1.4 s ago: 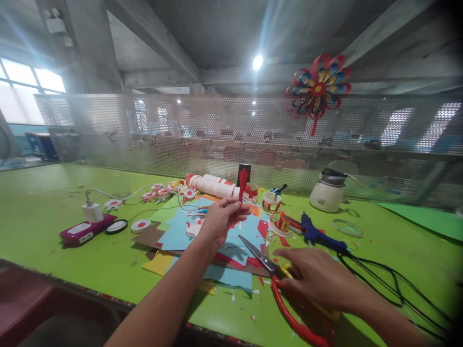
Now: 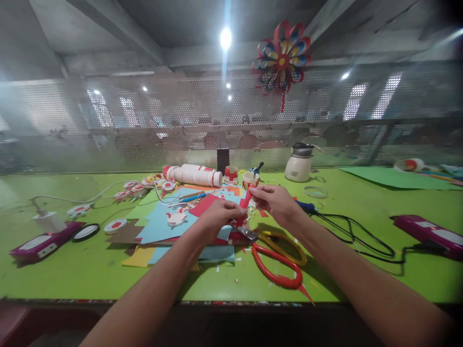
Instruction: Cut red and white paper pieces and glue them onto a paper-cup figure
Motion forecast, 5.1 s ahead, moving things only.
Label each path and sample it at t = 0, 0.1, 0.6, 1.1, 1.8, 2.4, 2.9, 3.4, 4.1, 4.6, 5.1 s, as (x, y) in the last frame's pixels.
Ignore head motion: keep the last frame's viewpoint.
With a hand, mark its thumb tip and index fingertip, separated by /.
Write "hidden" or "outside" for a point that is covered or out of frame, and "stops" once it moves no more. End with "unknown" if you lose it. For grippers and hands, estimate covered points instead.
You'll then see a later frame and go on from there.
scissors with red and yellow handles: (269, 251) (269, 251) (269, 251) (269, 251) (269, 251) (269, 251) (269, 251) (269, 251) (261, 251) (331, 220) (317, 204)
narrow red paper cutout: (246, 200) (248, 200) (247, 210) (242, 220) (242, 221) (241, 221) (214, 189) (226, 195) (215, 205) (227, 219) (230, 232)
left hand: (250, 211)/(245, 219) (251, 212)/(246, 220) (244, 197)/(250, 218) (251, 211)/(245, 216) (245, 210)/(246, 215) (247, 207)/(245, 213) (219, 189)/(217, 189) (230, 197)/(228, 196) (220, 195)/(212, 191) (232, 212)/(230, 211) (232, 226)/(233, 227)
right hand: (250, 188)/(255, 197) (256, 182)/(256, 193) (251, 191)/(254, 200) (245, 196)/(250, 208) (243, 201)/(247, 210) (244, 200)/(246, 207) (256, 189)/(257, 196) (245, 202)/(248, 208) (282, 273)/(255, 235) (333, 225)/(323, 204) (321, 200)/(322, 197)

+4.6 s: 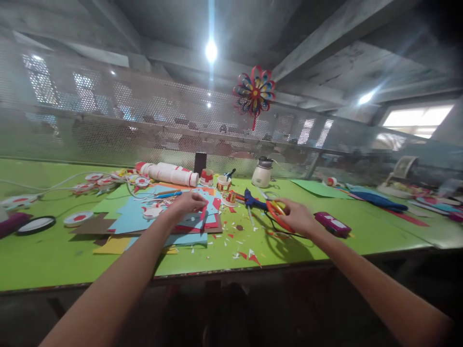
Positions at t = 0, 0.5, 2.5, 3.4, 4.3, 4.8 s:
scissors with red and yellow handles: (276, 211) (271, 203) hidden (268, 199) stops
narrow red paper cutout: (203, 212) (204, 224) hidden hidden hidden (211, 213)
blue and black pen: (231, 173) (231, 173) (229, 172) (237, 159) (221, 187) (221, 191)
left hand: (208, 205)/(206, 205) (206, 219)/(207, 220) (203, 214)/(207, 218) (204, 214)/(207, 216) unknown
right hand: (278, 215)/(274, 201) (275, 201)/(275, 199) (229, 165)/(231, 165) (243, 152)/(243, 157) (226, 182)/(226, 187) (228, 187)/(227, 192)

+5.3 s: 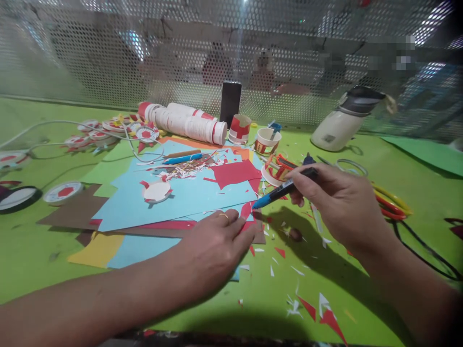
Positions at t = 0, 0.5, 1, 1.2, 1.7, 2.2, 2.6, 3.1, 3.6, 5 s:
blue and black pen: (282, 190) (277, 193) (274, 196) (282, 192) (273, 197) (272, 199) (269, 199) (267, 201) (265, 198) (269, 200)
left hand: (241, 249)/(257, 235) (242, 253)/(254, 241) (241, 246)/(243, 246) (241, 245)/(243, 245) (243, 247)/(241, 245) (246, 256)/(247, 246) (242, 252)/(244, 247) stops
right hand: (292, 177)/(289, 186) (287, 183)/(282, 188) (284, 189)/(278, 189) (294, 183)/(286, 189) (278, 193)/(277, 193) (276, 195)/(275, 194) (274, 196)/(272, 195) (271, 198)/(270, 197) (265, 192)/(271, 198) (274, 192)/(275, 192)

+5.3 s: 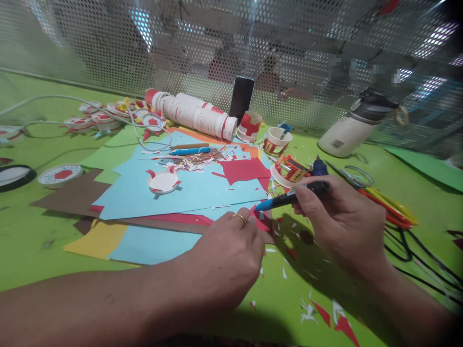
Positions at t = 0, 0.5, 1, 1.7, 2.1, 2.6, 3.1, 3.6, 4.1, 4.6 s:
blue and black pen: (290, 198) (289, 197) (287, 198) (287, 199) (284, 198) (284, 199) (303, 194) (299, 197) (292, 199) (287, 199)
right hand: (296, 192)/(295, 190) (293, 192)/(293, 192) (292, 193)/(292, 193) (292, 193)/(292, 193) (289, 192)/(290, 195) (287, 191)/(289, 196) (312, 188)/(310, 191) (308, 188)/(306, 193) (298, 192)/(299, 193) (292, 194)/(293, 196)

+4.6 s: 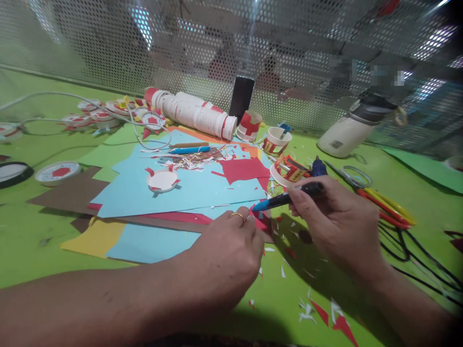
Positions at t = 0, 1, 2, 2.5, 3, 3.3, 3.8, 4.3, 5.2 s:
right hand: (291, 193)/(293, 195) (291, 194)/(295, 198) (298, 189)/(305, 201) (297, 191)/(301, 201) (291, 193)/(297, 201) (290, 194)/(296, 202) (290, 194)/(296, 201) (287, 187)/(293, 195) (288, 195)/(299, 207)

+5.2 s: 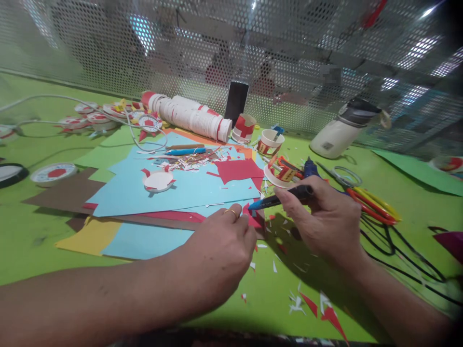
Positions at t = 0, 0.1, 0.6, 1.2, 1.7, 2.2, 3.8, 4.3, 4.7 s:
blue and black pen: (279, 199) (279, 198) (307, 186) (303, 175) (323, 154) (345, 146) (286, 124) stops
left hand: (247, 252)/(246, 249) (246, 253)/(245, 249) (249, 250)/(245, 250) (253, 252)/(249, 250) (248, 250)/(246, 253) (251, 251)/(248, 252) (251, 254)/(245, 258) (245, 270)/(248, 262) (245, 272)/(250, 256)
right hand: (278, 191)/(288, 203) (280, 191)/(289, 202) (320, 169)/(321, 190) (318, 168)/(313, 169) (341, 161)/(337, 147) (365, 143)/(355, 139) (306, 103)/(306, 109) (258, 200)/(252, 206) (251, 206)/(247, 210)

